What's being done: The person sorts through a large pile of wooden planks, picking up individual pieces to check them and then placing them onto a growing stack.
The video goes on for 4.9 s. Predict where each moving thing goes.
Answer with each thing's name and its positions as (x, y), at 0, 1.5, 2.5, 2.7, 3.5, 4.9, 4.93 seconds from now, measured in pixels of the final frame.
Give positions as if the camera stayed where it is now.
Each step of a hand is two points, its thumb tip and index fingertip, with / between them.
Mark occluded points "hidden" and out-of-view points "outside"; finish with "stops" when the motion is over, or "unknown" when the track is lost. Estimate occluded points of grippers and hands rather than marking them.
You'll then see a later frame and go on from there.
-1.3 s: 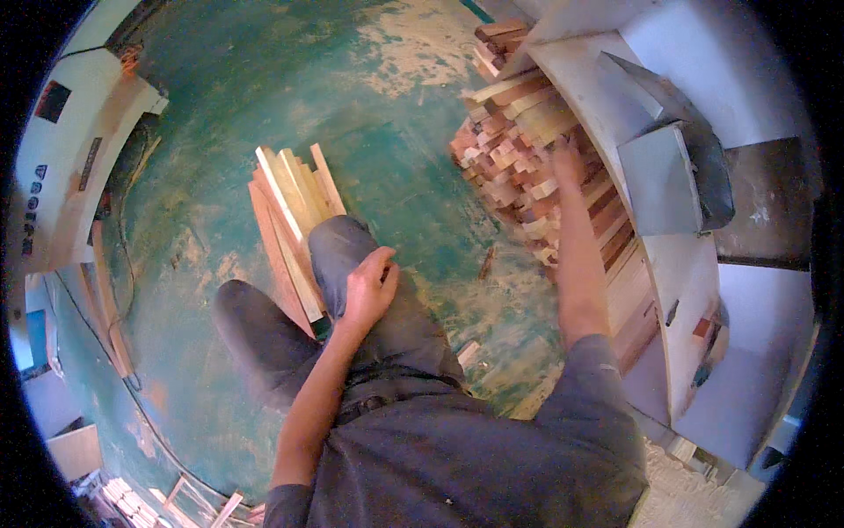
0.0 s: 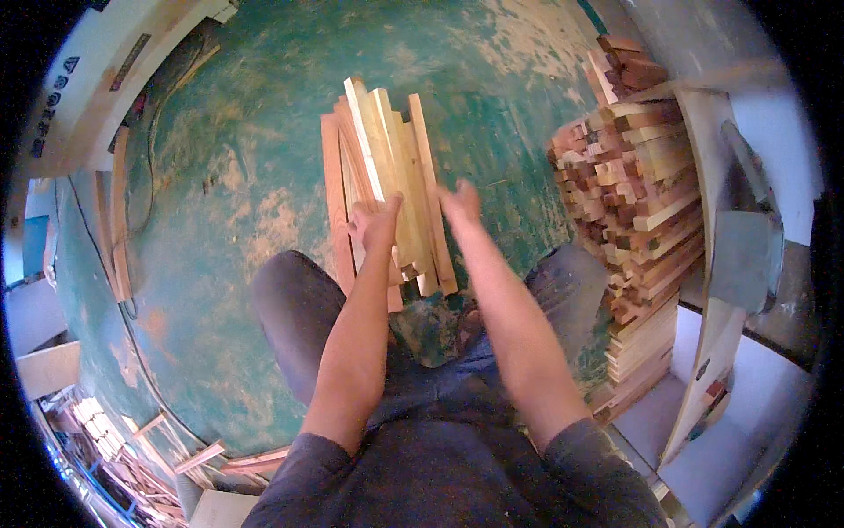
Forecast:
pale pinkish wooden plank: (431, 193) (497, 197) (516, 218) (518, 219) (628, 323) hidden hidden
pair of yellow and reddish planks: (401, 191) (484, 201) (454, 184) (462, 185) (457, 180) (458, 186) (459, 188)
bunch of white, red and yellow planks: (372, 178) (449, 190) (468, 215) (471, 217) (462, 208) (460, 216) (462, 217)
left hand: (397, 202)/(356, 209) (437, 196)/(456, 196) (437, 209)/(451, 214) (438, 210)/(452, 217) (422, 210)/(434, 215) stops
right hand: (436, 185)/(460, 180) (489, 222)/(473, 217) (509, 246)/(509, 225) (507, 245)/(508, 224) (588, 371)/(614, 359) (634, 226)/(648, 224) (615, 222)/(625, 219)

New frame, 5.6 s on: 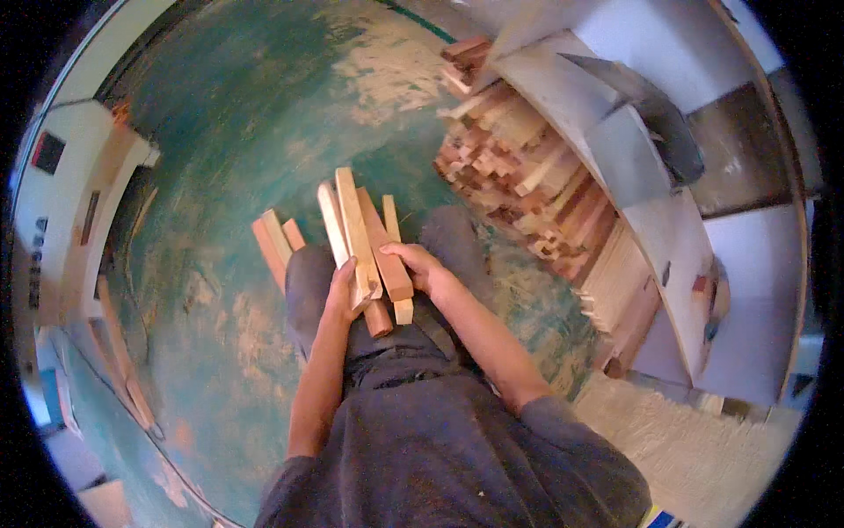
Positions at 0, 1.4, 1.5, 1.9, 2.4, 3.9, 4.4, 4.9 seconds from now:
pair of yellow and reddish planks: (365, 240) (357, 253) (357, 249) (353, 214) (565, 266) (584, 211) hidden hidden
bunch of white, red and yellow planks: (360, 264) (368, 279) (368, 279) (368, 279) (361, 257) (360, 255) (357, 264) (352, 262)
left hand: (353, 260)/(365, 258) (350, 234)/(359, 223) (355, 233)/(363, 223) (377, 219)/(378, 208) (362, 251)/(343, 239) (340, 260)/(363, 263) (346, 260)/(371, 264) (336, 260)/(366, 262)
right hand: (383, 248)/(376, 253) (379, 286)/(381, 246) (379, 285)/(381, 245) (416, 304)/(433, 258) (535, 341)/(563, 328) (564, 196)/(577, 187) (371, 260)/(378, 253) (367, 259)/(368, 268)

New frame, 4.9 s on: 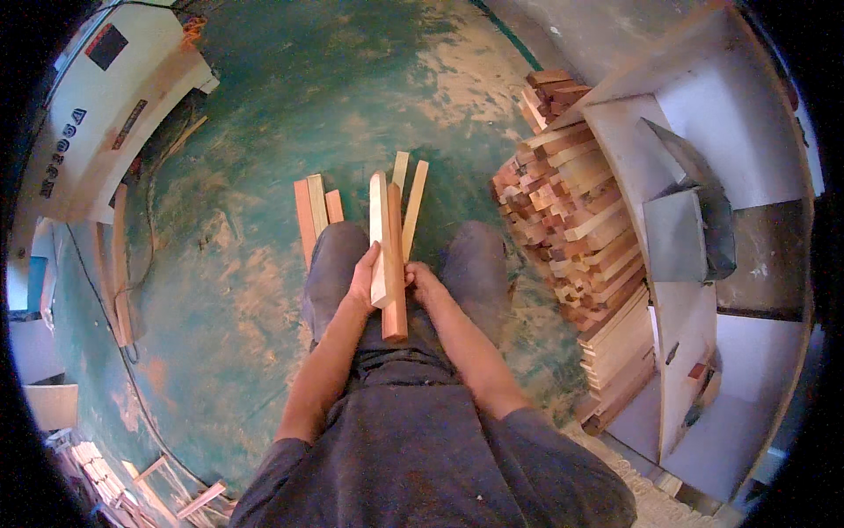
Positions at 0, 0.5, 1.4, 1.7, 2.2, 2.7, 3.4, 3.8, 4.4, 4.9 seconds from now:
bunch of white, red and yellow planks: (392, 251) (398, 249) (398, 254) (399, 246) (463, 183) (538, 277) (619, 318) (615, 292) hidden hidden
pale yellow wooden plank: (400, 174) (400, 174) (400, 174) (400, 174) (400, 174) (400, 174) (400, 174) (400, 174) (379, 216) (394, 221)
left hand: (377, 243)/(406, 255) (378, 240)/(403, 242) (396, 270)/(415, 268) (393, 270)/(406, 269) (411, 218)/(435, 203) (529, 251)/(531, 255) (374, 252)/(363, 238) (368, 267)/(358, 253) (389, 256)/(372, 232) (401, 239)/(392, 220)
right hand: (405, 251)/(403, 261) (419, 272)/(414, 268) (410, 283)/(406, 274) (399, 290)/(419, 270) (430, 315)/(480, 256) (493, 376)/(529, 349) (604, 320)/(622, 323) (624, 258)/(634, 261) (523, 366)/(524, 362) (541, 367)/(549, 361)

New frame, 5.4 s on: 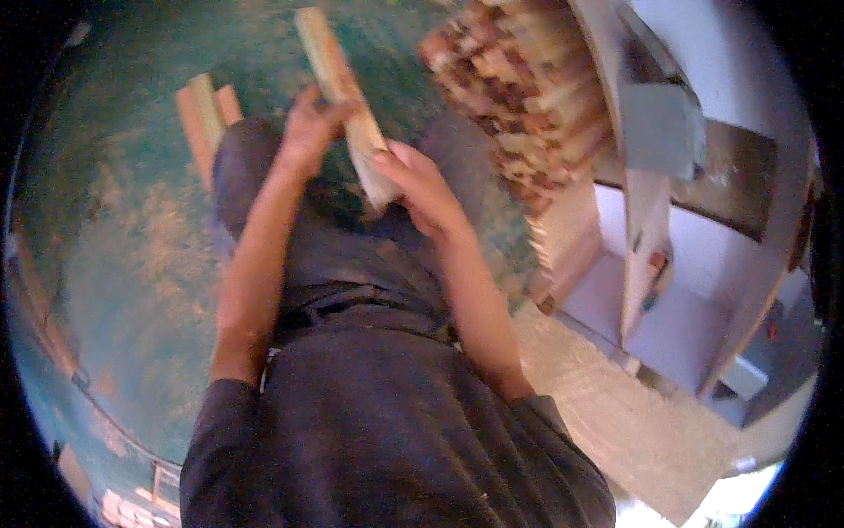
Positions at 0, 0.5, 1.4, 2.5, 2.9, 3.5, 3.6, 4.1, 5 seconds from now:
pale yellow wooden plank: (348, 108) (406, 129) (441, 142) (566, 187) (560, 184) hidden hidden hidden hidden
reddish wooden plank: (229, 106) (229, 106) (218, 166) (309, 150) (322, 155) (468, 88) (531, 106) (563, 206) (542, 171)
pair of olive and orange planks: (200, 125) (215, 163) (192, 172) (240, 135) (253, 143) (377, 60) (387, 77) (310, 89) (210, 129)
left hand: (359, 101)/(344, 88) (236, 161)/(198, 154) (228, 185)/(202, 173) (286, 75)/(297, 53) (300, 72)/(309, 50) (423, 70)/(426, 47) (434, 79)/(438, 57) (318, 84)/(347, 70) (207, 112)/(241, 89)
right hand: (381, 164)/(375, 153) (419, 180)/(409, 173) (435, 212)/(436, 190) (551, 188)/(558, 193) (574, 179)/(578, 180) (427, 194)/(412, 154) (451, 208)/(450, 168) (500, 292)/(524, 282) (563, 148)/(573, 153)

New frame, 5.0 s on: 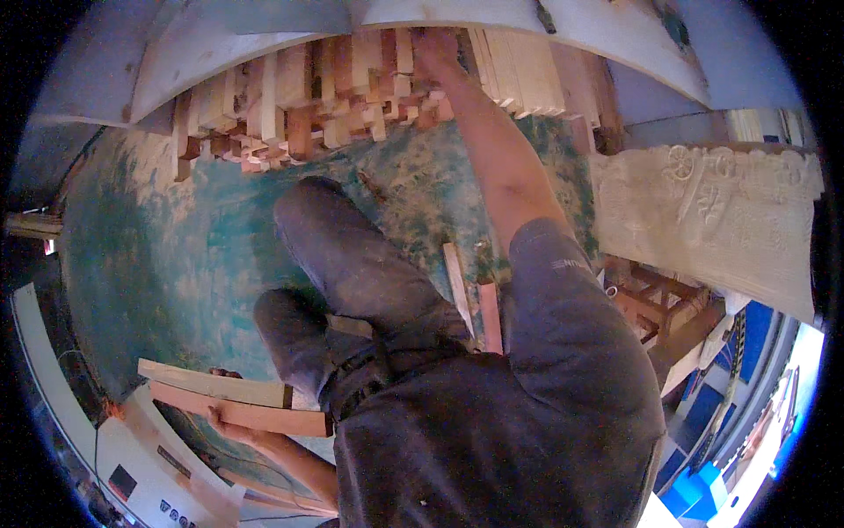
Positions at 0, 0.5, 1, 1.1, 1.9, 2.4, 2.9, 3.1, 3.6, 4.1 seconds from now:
pair of olive and orange planks: (228, 397) (220, 330) (266, 248) (268, 244) (231, 269) (401, 174) (409, 79) (384, 50) (372, 59) (358, 63)
left hand: (213, 408)/(215, 374) (204, 346)/(205, 298) (275, 282)/(269, 220) (276, 272)/(266, 221) (229, 255)/(222, 247) (359, 237)/(328, 214) (334, 282)/(315, 265) (303, 331)/(286, 321) (302, 342)/(285, 337) (309, 338)/(290, 332)
right hand: (408, 35)/(425, 20) (350, 194)/(347, 181) (327, 310)/(323, 255) (333, 310)/(332, 253) (342, 322)/(331, 257) (463, 282)/(482, 238) (398, 99)/(432, 82) (346, 51)/(386, 38) (343, 55)/(378, 31) (332, 62)/(361, 37)

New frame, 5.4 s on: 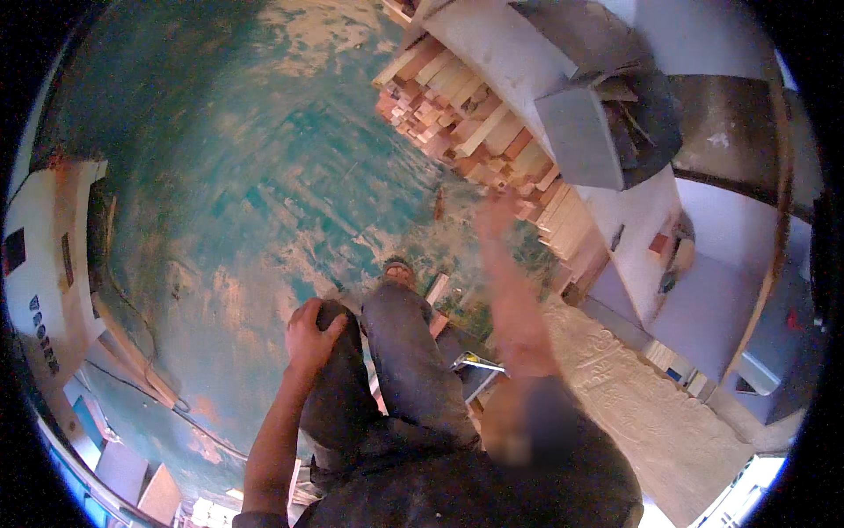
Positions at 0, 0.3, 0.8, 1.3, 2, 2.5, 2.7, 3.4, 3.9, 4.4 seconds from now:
left hand: (344, 320)/(325, 303) (338, 377)/(317, 362) (319, 455)/(319, 453) (306, 475)/(315, 471) (452, 460)/(464, 445) (446, 502)/(451, 497) (409, 521)/(417, 520) (379, 524)/(386, 521) outside outside
right hand: (487, 194)/(504, 188) (415, 318)/(423, 304) (466, 377)/(472, 369) (348, 331)/(351, 311) outside (213, 527)/outside (209, 523)/(202, 525) outside outside outside

